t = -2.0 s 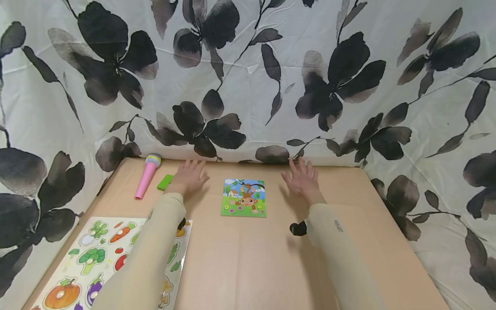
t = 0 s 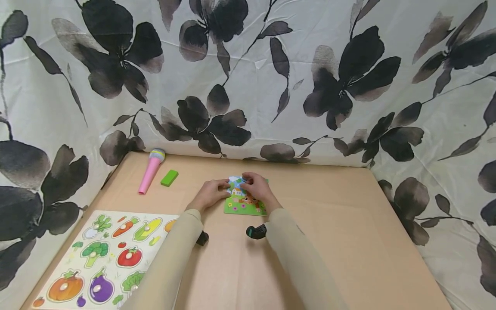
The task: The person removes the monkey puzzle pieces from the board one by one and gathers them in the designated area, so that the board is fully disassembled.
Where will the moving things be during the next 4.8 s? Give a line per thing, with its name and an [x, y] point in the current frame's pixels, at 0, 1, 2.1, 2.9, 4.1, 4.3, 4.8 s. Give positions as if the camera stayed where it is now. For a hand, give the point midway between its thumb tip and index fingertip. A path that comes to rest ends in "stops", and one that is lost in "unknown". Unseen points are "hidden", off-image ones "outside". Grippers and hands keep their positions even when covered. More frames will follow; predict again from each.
puzzle piece with green foliage: [235, 182] [234, 182] [236, 182] [250, 179] [281, 179] stops
right hand: [239, 180] [233, 182] [234, 181] [250, 177] [284, 179] stops

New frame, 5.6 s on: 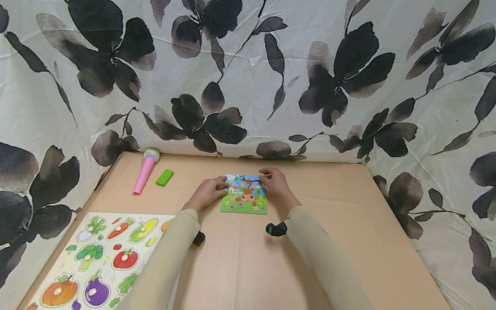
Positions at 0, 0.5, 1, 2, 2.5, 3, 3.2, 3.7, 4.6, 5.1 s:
right hand: [258, 175] [246, 179] [243, 182] [237, 184] [236, 184] [237, 184] [237, 183] [240, 183] [246, 177] [248, 179]

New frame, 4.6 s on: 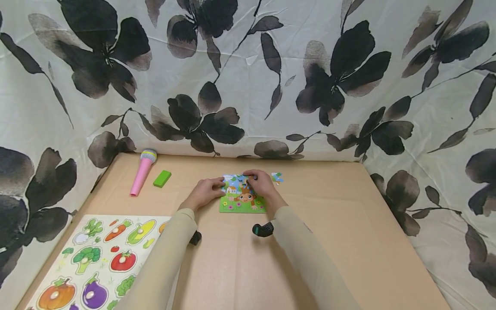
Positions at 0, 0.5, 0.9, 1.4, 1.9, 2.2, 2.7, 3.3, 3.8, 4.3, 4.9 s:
puzzle piece with monkey body: [245, 180] [245, 181] [247, 180] [248, 180] [258, 176] [277, 171] [293, 177] stops
right hand: [244, 176] [246, 178] [246, 179] [247, 178] [256, 175] [277, 170] [296, 175] [297, 176] [296, 178] [295, 178] [269, 174]

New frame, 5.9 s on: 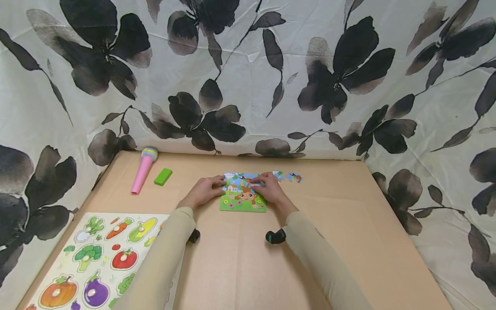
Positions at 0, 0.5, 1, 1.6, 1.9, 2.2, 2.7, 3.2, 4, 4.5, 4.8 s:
puzzle piece with sky and branch: [255, 179] [255, 179] [255, 180] [254, 180] [254, 180] [256, 179] [263, 178] [268, 176] [311, 172] [315, 178] [313, 179]
right hand: [250, 186] [250, 186] [250, 186] [249, 185] [249, 184] [253, 181] [258, 179] [264, 174] [310, 171] [317, 178] [315, 179]

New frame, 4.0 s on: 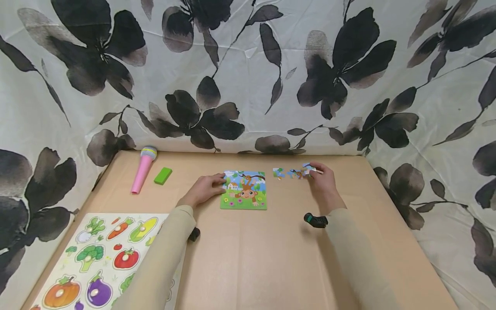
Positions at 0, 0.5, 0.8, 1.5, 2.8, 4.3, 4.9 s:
right hand: [310, 168] [317, 174] [316, 175] [315, 176] [295, 168] [232, 187] [232, 188]

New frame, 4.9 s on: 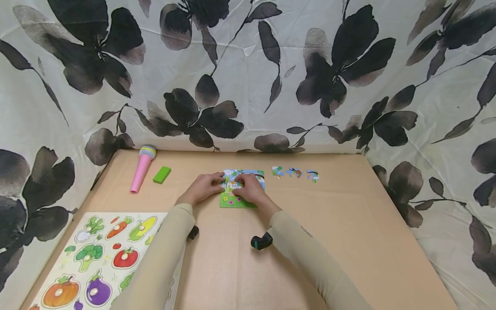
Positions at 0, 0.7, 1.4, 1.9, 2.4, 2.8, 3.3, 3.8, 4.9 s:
puzzle piece with house: [231, 186] [232, 184] [232, 185] [239, 182] [248, 178] [261, 178] [272, 182] [278, 184] [279, 183]
right hand: [231, 187] [232, 187] [230, 188] [236, 183] [246, 179] [260, 178] [270, 183] [278, 186] [278, 186]

